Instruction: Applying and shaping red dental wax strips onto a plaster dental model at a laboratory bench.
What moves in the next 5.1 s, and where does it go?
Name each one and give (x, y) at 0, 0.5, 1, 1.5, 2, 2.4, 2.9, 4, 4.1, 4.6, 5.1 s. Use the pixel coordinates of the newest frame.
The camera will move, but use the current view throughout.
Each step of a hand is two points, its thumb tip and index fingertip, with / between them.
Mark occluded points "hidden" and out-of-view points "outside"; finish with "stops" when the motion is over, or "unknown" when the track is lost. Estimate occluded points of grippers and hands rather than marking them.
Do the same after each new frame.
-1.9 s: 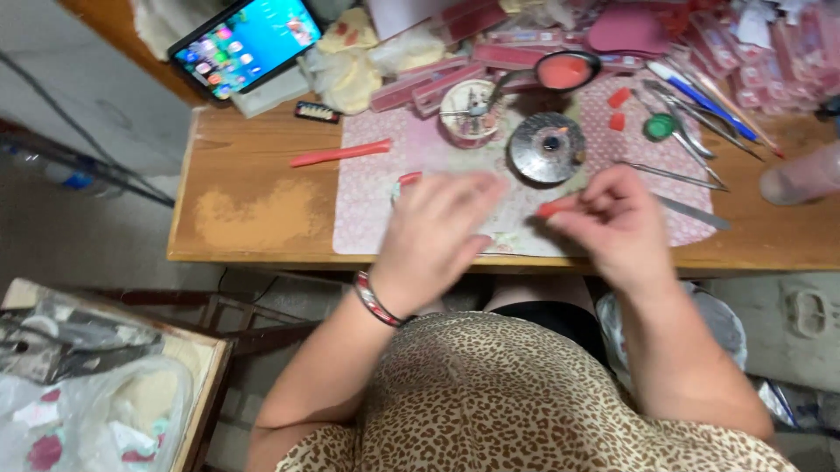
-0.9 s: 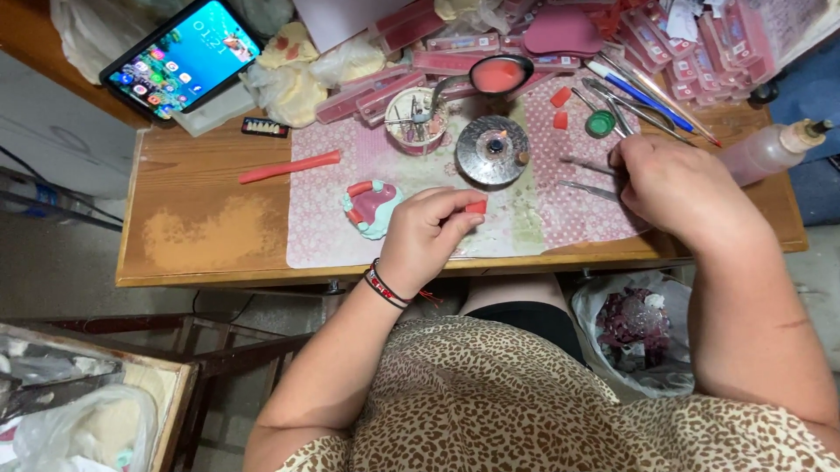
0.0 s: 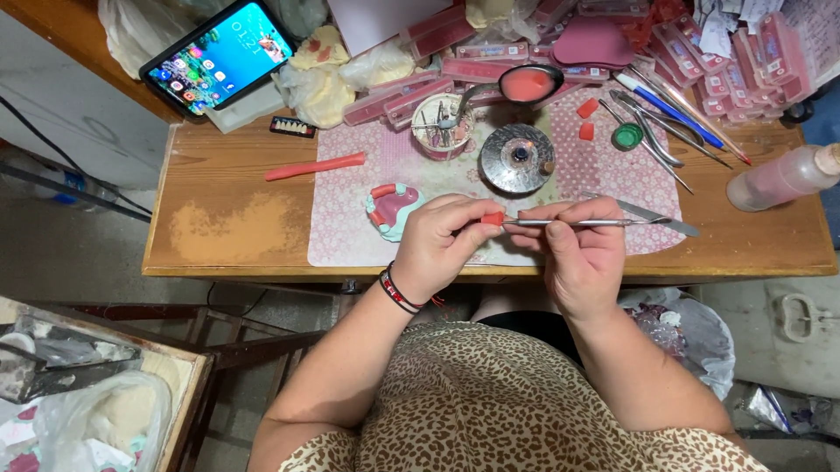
small red wax piece: (492, 219) (496, 211) (526, 139) (526, 146) (526, 143) (506, 178) (491, 206) (489, 212) (490, 213) (491, 222) (490, 226)
thin metal wax carver: (587, 222) (587, 213) (603, 166) (614, 153) (604, 159) (585, 187) (571, 200) (633, 179) (628, 189) stops
left hand: (499, 224)/(500, 207) (504, 222)/(500, 188) (496, 220)/(479, 169) (497, 222)/(483, 173) (497, 225)/(484, 174) (492, 218)/(475, 169) (493, 218)/(485, 187) (492, 222)/(489, 195) (494, 224)/(492, 196) (498, 227)/(496, 203) (493, 225)/(493, 214)
right hand: (554, 220)/(566, 217) (547, 213)/(562, 205) (570, 162)/(582, 148) (583, 140)/(591, 152) (577, 155)/(589, 145) (571, 182)/(575, 179) (552, 201)/(558, 194) (627, 183)/(637, 172) (598, 187)/(603, 183) (503, 213)/(500, 229) (501, 215)/(497, 229)

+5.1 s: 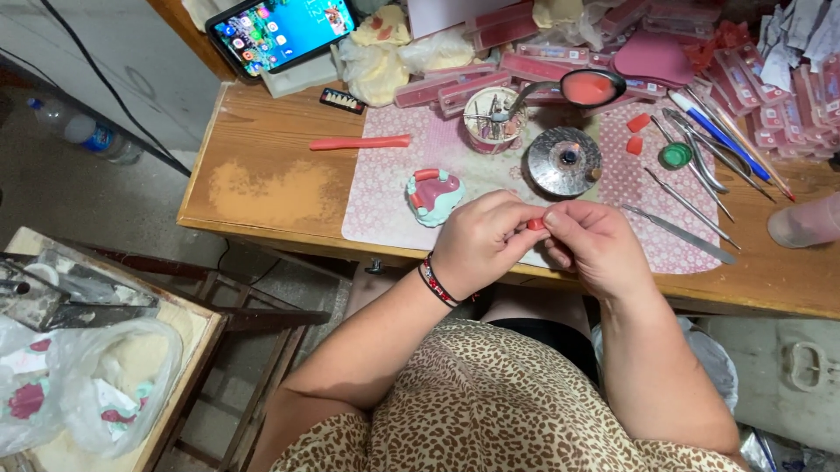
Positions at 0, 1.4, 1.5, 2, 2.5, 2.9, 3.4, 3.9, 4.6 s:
small red wax piece: (535, 224) (547, 225) (546, 228) (547, 244) (579, 150) (478, 181) (453, 178) stops
left hand: (542, 224)/(544, 212) (551, 236)/(554, 210) (547, 240)/(551, 216) (549, 257)/(540, 203) (437, 220)/(396, 145) (443, 241)/(419, 144) (447, 241)/(428, 169) (443, 240)/(421, 156) (447, 247)/(420, 150)
right hand: (547, 216)/(539, 229) (561, 225)/(562, 203) (547, 240)/(550, 215) (547, 252)/(551, 240) (581, 158)/(592, 146) (482, 188)/(487, 171) (463, 190)/(466, 178) (465, 189)/(462, 183) (480, 210)/(483, 171)

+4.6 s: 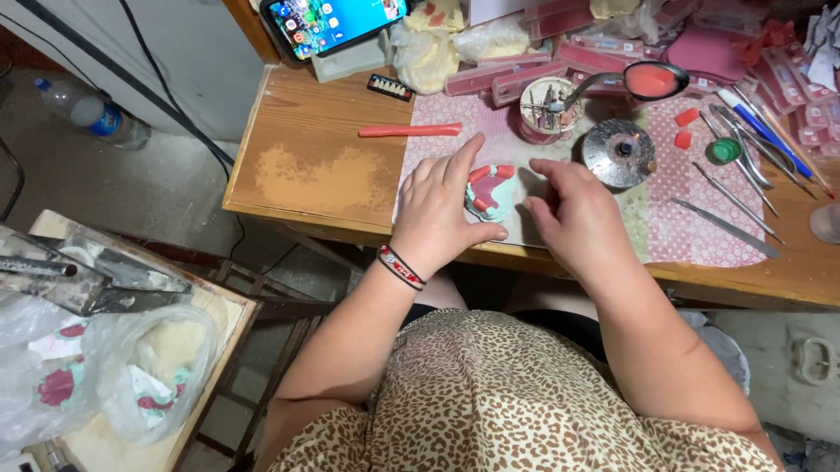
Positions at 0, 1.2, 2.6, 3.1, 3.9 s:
small red wax piece: (505, 170) (523, 196) (551, 167) (549, 149) (529, 140)
pale green plaster dental model with pink base plate: (490, 191) (518, 178) (530, 173) (519, 160) (504, 159)
translucent alcohol torch bottle: (826, 223) outside (579, 219) (555, 219) (564, 211)
left hand: (497, 237)/(477, 138) (520, 218)/(502, 142) (540, 213)/(508, 140) (542, 196)/(482, 135) (536, 184)/(467, 140)
right hand: (531, 201)/(535, 161) (837, 218)/outside (575, 240)/(634, 194) (546, 240)/(604, 201) (548, 232)/(606, 193)

